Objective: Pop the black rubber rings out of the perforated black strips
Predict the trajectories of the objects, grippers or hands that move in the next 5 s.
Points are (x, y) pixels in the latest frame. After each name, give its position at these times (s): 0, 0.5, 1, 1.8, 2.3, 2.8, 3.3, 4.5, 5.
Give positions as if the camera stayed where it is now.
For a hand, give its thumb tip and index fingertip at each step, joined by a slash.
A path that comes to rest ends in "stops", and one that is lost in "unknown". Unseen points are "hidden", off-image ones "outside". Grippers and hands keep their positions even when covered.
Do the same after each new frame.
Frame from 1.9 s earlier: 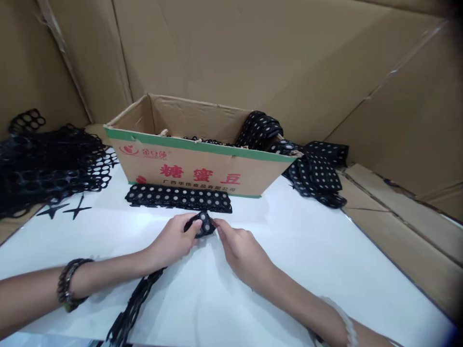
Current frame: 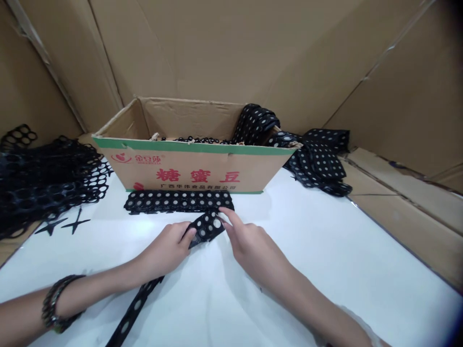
perforated black rubber strip: (153, 283) (153, 286) (153, 286) (152, 289) (158, 278) (158, 280) (162, 274) (172, 269) (170, 273)
thin pointed metal pick: hidden hidden (214, 225) hidden hidden hidden (208, 231) (218, 216) hidden
right hand: (232, 224)/(224, 207) (234, 250)/(215, 218) (229, 236)/(220, 212) (217, 241)/(207, 211) (213, 226)/(211, 207) (228, 212)/(224, 200) (212, 234)/(210, 213) (223, 218)/(221, 205) (207, 238)/(204, 212)

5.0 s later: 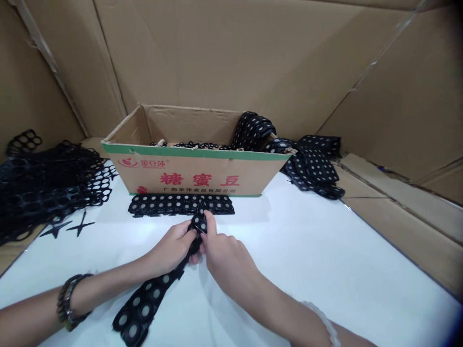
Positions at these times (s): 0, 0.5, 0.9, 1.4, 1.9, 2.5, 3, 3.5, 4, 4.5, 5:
perforated black rubber strip: (174, 273) (179, 279) (174, 286) (173, 276) (173, 275) (180, 272) (186, 263) (194, 265) (188, 258) (197, 257) (189, 252)
left hand: (200, 227)/(202, 240) (200, 233)/(197, 255) (203, 236)/(196, 260) (200, 224)/(199, 244) (200, 224)/(200, 243) (203, 230)/(200, 246) (197, 229)/(202, 231) (198, 233)/(199, 245) (198, 226)/(201, 235) (198, 232)/(195, 245) (198, 225)/(196, 240)
right hand: (209, 239)/(206, 214) (207, 248)/(202, 212) (204, 243)/(201, 213) (236, 207)/(237, 194) (212, 233)/(210, 212) (214, 235)/(211, 208) (214, 231)/(211, 212) (213, 246)/(206, 213) (212, 228)/(212, 208) (212, 239)/(206, 211) (216, 213)/(214, 206)

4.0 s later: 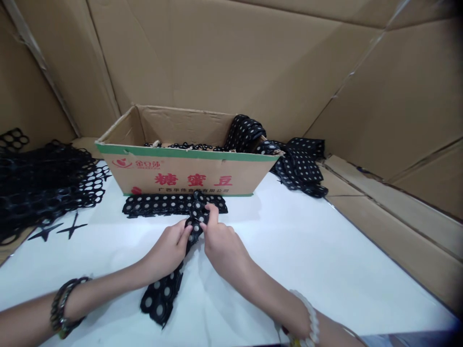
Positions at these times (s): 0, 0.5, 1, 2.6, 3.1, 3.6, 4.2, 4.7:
perforated black rubber strip: (183, 256) (192, 255) (184, 251) (99, 273) (120, 280) (132, 275) (146, 270) (217, 249)
thin pointed metal pick: hidden hidden hidden (288, 224) (306, 236) (306, 236) (290, 229) (302, 213)
left hand: (193, 225)/(195, 234) (193, 231)/(190, 244) (193, 224)/(191, 238) (103, 283)/(111, 253) (135, 285)/(133, 269) unknown
right hand: (206, 226)/(206, 207) (207, 237)/(200, 210) (211, 212)/(208, 205) (290, 232)/(281, 214) (215, 206)/(204, 203) (461, 77)/(442, 43) (284, 223)/(292, 226) (303, 220)/(304, 228)

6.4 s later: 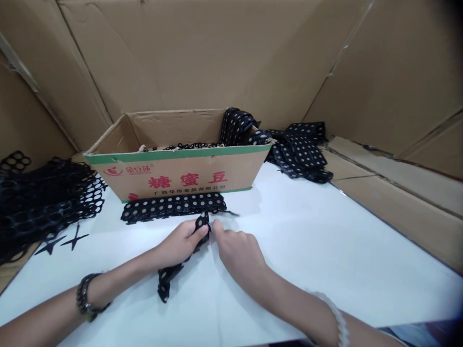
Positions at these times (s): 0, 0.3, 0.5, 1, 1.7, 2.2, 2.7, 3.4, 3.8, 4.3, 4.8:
perforated black rubber strip: (200, 236) (199, 232) (202, 233) (199, 229) (200, 237) (198, 228) (201, 232) (193, 249) (202, 254) (182, 259) (181, 263)
thin pointed metal pick: (211, 226) (215, 217) hidden hidden hidden hidden hidden hidden hidden (267, 243) (282, 236)
left hand: (211, 224)/(202, 239) (209, 220)/(202, 233) (212, 226)/(202, 239) (211, 221)/(203, 233) (213, 225)/(202, 243) (208, 225)/(198, 237) (210, 228)/(200, 241) (218, 226)/(214, 232) (216, 228)/(212, 227) (216, 225)/(208, 231) (219, 226)/(213, 232)
right hand: (231, 238)/(220, 230) (230, 229)/(219, 219) (228, 232)/(209, 210) (219, 218)/(207, 215) (222, 227)/(206, 207) (223, 226)/(209, 220) (225, 225)/(211, 215) (218, 228)/(211, 221) (214, 223)/(215, 217) (220, 220)/(218, 227) (232, 212)/(229, 215)

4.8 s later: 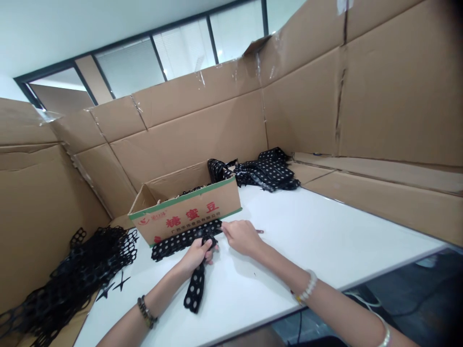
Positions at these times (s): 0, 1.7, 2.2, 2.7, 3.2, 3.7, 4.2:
perforated black rubber strip: (198, 273) (199, 287) (199, 269) (202, 268) (206, 272) stops
thin pointed metal pick: (255, 231) hidden (249, 250) (236, 241) (223, 232) (220, 167) hidden
left hand: (215, 237)/(217, 247) (213, 253)/(211, 259) (212, 243)/(211, 252) (214, 247)/(213, 257) (214, 248)/(214, 257) (212, 246)/(217, 251) (208, 242)/(214, 248)
right hand: (225, 228)/(226, 232) (218, 254)/(214, 249) (219, 240)/(215, 235) unknown

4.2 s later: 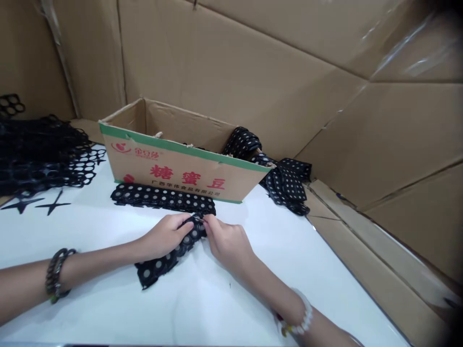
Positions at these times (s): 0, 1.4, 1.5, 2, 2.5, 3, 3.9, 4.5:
perforated black rubber strip: (176, 252) (171, 257) (171, 257) (175, 257) (178, 263) (177, 263) (175, 256) (178, 256)
thin pointed metal pick: hidden hidden hidden (266, 144) (218, 225) (227, 215) (245, 196) hidden
left hand: (194, 221)/(196, 229) (190, 222)/(188, 232) (190, 222)/(188, 232) (193, 226)/(188, 238) (197, 232)/(188, 246) (195, 233)/(183, 245) (193, 228)/(189, 238) (196, 228)/(193, 237)
right hand: (207, 225)/(204, 223) (202, 226)/(191, 215) (203, 224)/(192, 213) (265, 159)/(260, 144) (223, 225)/(220, 203) (220, 254)/(205, 219) (235, 200)/(231, 193) (209, 215)/(214, 231)

